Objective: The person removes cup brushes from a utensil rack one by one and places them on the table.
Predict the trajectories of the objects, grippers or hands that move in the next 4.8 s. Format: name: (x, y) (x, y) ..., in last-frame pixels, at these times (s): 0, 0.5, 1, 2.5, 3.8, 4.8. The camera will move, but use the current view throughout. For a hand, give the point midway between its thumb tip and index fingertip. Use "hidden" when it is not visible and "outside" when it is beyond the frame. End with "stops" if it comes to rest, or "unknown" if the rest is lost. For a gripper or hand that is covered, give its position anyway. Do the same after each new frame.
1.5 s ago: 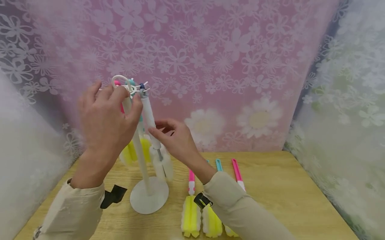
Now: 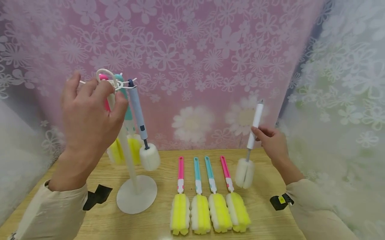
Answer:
white-handled white sponge brush: (251, 144) (259, 174) (250, 183) (248, 186) stops
left hand: (119, 92) (119, 92) (120, 94) (121, 95) (113, 99) (121, 97)
right hand: (256, 128) (259, 154) (249, 168) (247, 174) (234, 151) (209, 148)

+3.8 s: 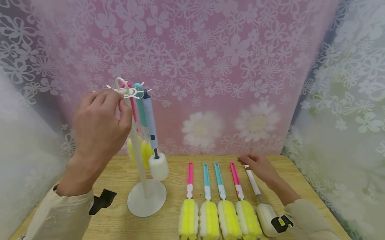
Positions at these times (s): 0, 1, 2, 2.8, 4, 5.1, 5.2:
blue-handled white sponge brush: (153, 136) (153, 136) (153, 136) (139, 136) (251, 127) (277, 182) (277, 183)
right hand: (243, 157) (218, 153) (167, 132) (149, 129) (260, 120) (280, 168) (278, 171)

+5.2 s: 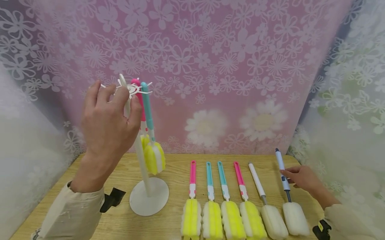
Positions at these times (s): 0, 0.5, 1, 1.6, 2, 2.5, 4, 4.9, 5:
blue-handled white sponge brush: (286, 185) (280, 192) (278, 194) stops
right hand: (285, 171) (277, 179) (275, 181) (274, 182) (277, 182) (275, 172) (218, 156) (160, 128) (155, 127)

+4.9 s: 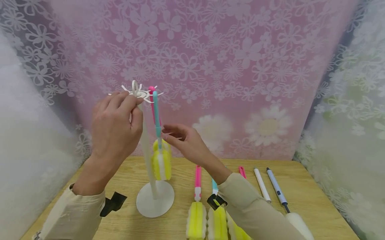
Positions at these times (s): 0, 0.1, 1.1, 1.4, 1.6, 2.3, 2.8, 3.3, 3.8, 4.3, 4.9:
teal-handled yellow sponge brush: (159, 136) (159, 136) (163, 137) (180, 133) (208, 128) (304, 149) (310, 179) (306, 196) (302, 198) (299, 199) (298, 199)
left hand: (142, 104) (142, 103) (150, 103) (151, 102) (152, 102) (148, 104) stops
right hand: (167, 132) (163, 131) (166, 132) (184, 128) (211, 123) (308, 141) (311, 166) (302, 187) (300, 192) (295, 192) unknown

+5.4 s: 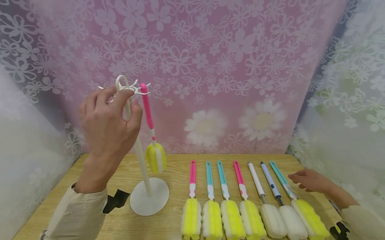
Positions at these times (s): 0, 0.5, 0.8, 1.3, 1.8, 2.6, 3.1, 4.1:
pink-handled yellow sponge brush: (152, 129) (152, 129) (152, 129) (152, 129) (152, 129) (145, 135) (162, 131) (316, 145)
left hand: (138, 97) (136, 97) (135, 97) (129, 101) (139, 99) stops
right hand: (293, 176) (265, 165) (243, 163) (215, 156) (181, 136) (153, 130) (168, 126) (320, 139)

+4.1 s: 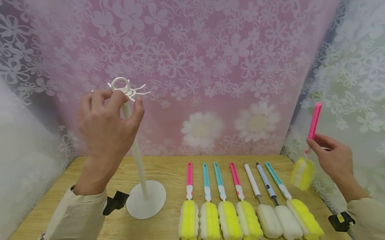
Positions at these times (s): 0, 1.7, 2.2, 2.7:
pink-handled yellow sponge brush: (309, 145) hidden hidden (305, 191)

